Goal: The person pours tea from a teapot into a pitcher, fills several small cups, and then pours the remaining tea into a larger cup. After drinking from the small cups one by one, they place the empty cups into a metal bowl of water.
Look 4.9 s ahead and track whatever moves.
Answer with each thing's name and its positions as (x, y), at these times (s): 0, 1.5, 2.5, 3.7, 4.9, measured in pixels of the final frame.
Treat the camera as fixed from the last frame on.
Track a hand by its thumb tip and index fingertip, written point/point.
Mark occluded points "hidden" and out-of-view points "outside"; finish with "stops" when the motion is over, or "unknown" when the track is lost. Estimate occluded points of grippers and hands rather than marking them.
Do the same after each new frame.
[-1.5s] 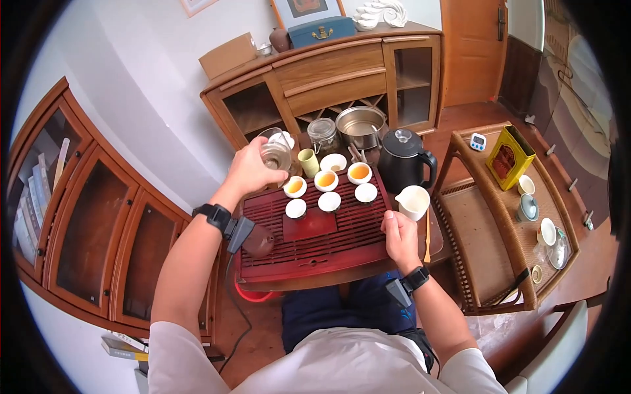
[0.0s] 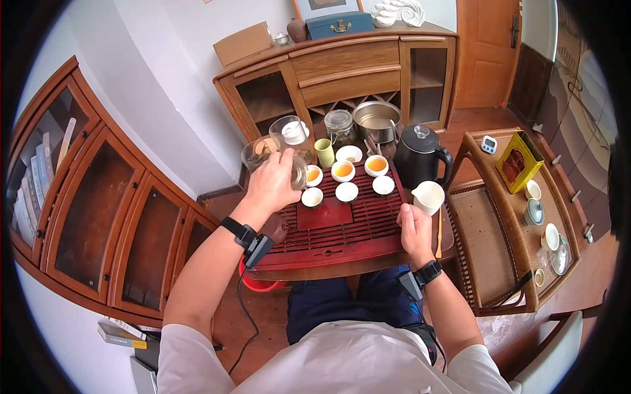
clear glass pitcher: (294, 173) (295, 171) (332, 162) (339, 165) (362, 153)
left hand: (294, 193)/(287, 151) (295, 192)/(288, 150) (331, 185)/(328, 140) (329, 182)/(339, 145) (366, 175)/(353, 129)

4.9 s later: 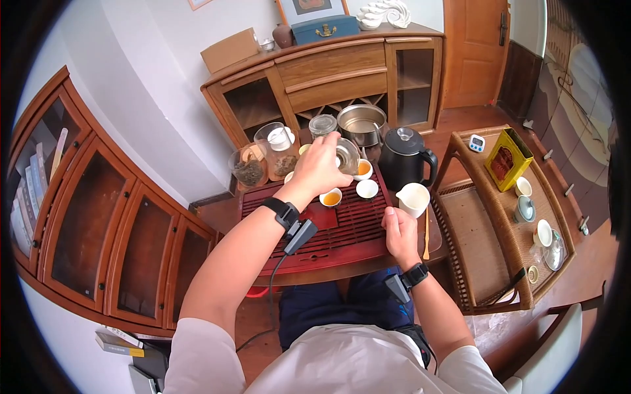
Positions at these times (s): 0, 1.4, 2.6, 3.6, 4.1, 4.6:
clear glass pitcher: (344, 158) (365, 160) (351, 152) (362, 165) (368, 162) (372, 162)
left hand: (348, 179)/(335, 134) (352, 167)/(366, 141) (353, 172)/(338, 128) (352, 183)/(361, 144) (352, 174)/(367, 145) (357, 174)/(373, 146)

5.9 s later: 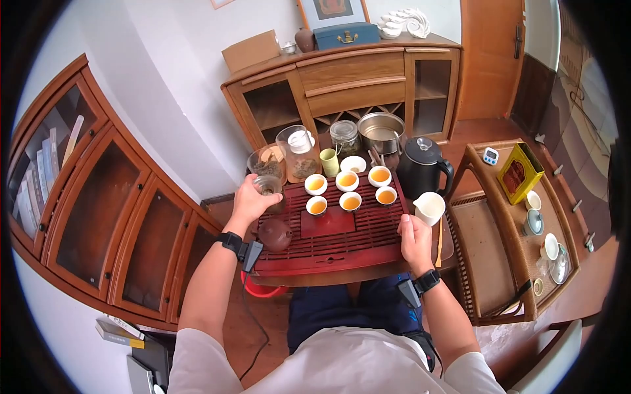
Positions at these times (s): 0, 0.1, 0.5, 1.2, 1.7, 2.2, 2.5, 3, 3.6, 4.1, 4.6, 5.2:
clear glass pitcher: (268, 187) (269, 188) (265, 186) (268, 194) (273, 192) (271, 191) (272, 190) (275, 183) (296, 165) (305, 162) (308, 158) (311, 156)
left hand: (280, 196)/(254, 174) (280, 196)/(254, 177) (269, 185)/(251, 178) (279, 205)/(251, 179) (285, 201)/(254, 180) (284, 198)/(253, 180) (282, 200)/(255, 180) (284, 197)/(261, 169) (299, 182)/(289, 148) (304, 179)/(301, 144) (302, 177)/(306, 142) (302, 172)/(312, 140)
right hand: (404, 215)/(401, 230) (404, 215)/(401, 230) (404, 214)/(402, 231) (403, 214)/(401, 231) (400, 214)/(399, 231) (401, 215)/(399, 231) (400, 216)/(400, 232) (399, 219)/(398, 233) (396, 222)/(398, 234) stops

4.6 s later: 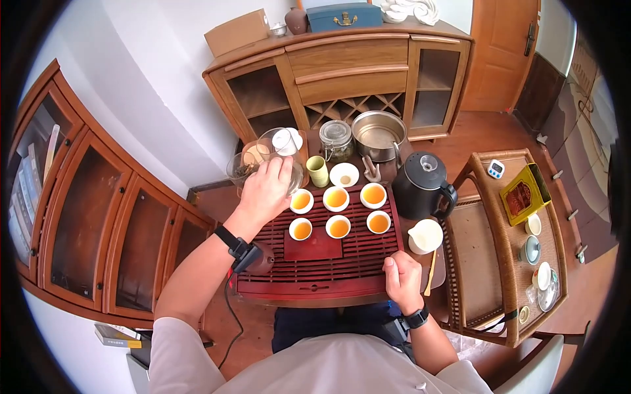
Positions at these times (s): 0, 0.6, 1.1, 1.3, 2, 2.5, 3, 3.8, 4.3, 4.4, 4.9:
clear glass pitcher: (292, 175) (294, 175) (284, 172) (297, 169) (327, 169) (333, 173) (332, 166) (375, 166) (356, 160) (338, 154) (283, 206)
left hand: (285, 195)/(288, 157) (285, 192)/(294, 159) (290, 190)/(272, 151) (302, 188)/(284, 148) (315, 188)/(327, 153) (319, 187)/(334, 158) (335, 187)/(321, 143) (373, 179)/(384, 161) (358, 179)/(348, 137) (340, 174)/(319, 130) (279, 223)/(278, 184)

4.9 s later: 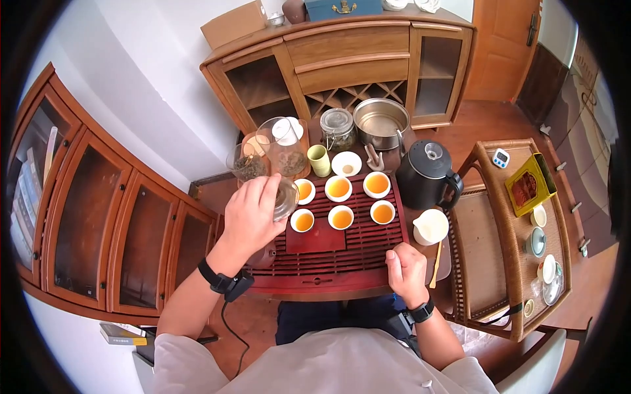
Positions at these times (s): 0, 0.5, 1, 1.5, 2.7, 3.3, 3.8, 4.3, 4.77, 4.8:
clear glass pitcher: (283, 198) (282, 197) (280, 195) (280, 202) (255, 198) (253, 198) stops
left hand: (280, 215)/(277, 175) (280, 220)/(289, 198) (282, 219)/(289, 209) (281, 218)/(273, 182) (266, 211)/(237, 182) (263, 215)/(232, 177) (262, 212)/(230, 178) (253, 215)/(222, 186) (222, 319)/(222, 320) (236, 335)/(235, 335)

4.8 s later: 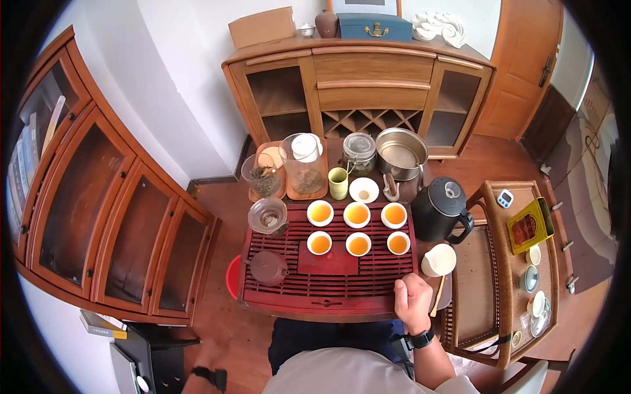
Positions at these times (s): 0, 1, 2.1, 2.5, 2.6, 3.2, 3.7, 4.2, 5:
small white teacup: (398, 243) (398, 243) (398, 243) (398, 243) (398, 243) (398, 243) (398, 243) (398, 243) (418, 246)
left hand: (227, 345)/(226, 345) (275, 369)/(275, 369) (221, 318)/(226, 327) (271, 290)/(244, 263) (278, 288)/(250, 256) (285, 279)/(256, 249) (282, 278)/(256, 250) (276, 277)/(255, 252) (274, 278)/(255, 253)
right hand: (397, 281)/(399, 289) (395, 278)/(399, 288) (395, 276)/(399, 286) (396, 276)/(400, 287) (395, 276)/(399, 287) (393, 278)/(398, 288) (432, 274)/(438, 274) (397, 262)/(420, 235) (407, 259)/(425, 238)

